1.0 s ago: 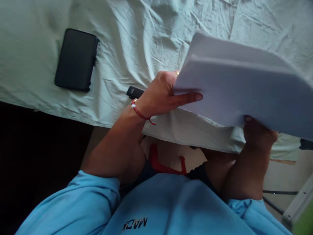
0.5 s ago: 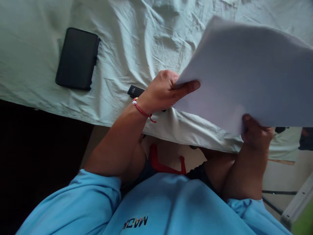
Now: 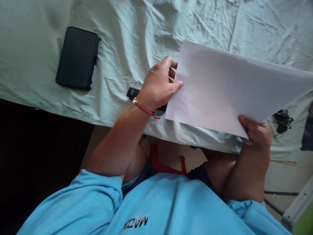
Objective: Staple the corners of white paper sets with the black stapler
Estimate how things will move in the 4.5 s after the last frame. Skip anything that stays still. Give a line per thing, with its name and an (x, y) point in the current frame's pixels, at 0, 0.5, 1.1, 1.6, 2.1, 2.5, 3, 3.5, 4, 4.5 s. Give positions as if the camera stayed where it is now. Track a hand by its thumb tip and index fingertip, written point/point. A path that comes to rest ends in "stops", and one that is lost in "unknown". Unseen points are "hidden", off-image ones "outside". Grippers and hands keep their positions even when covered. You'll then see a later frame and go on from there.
set of white paper sheets: (230, 88) (224, 92) (222, 91) (229, 89) (229, 88) (229, 87) (232, 84) (235, 77) (235, 80) (237, 74)
right hand: (238, 117)/(242, 113) (232, 115)/(237, 113) (231, 114)/(234, 112) (235, 114)/(239, 113) (234, 115)/(238, 112) (234, 114)/(238, 111) (237, 114)/(241, 112) (238, 112)/(243, 110) stops

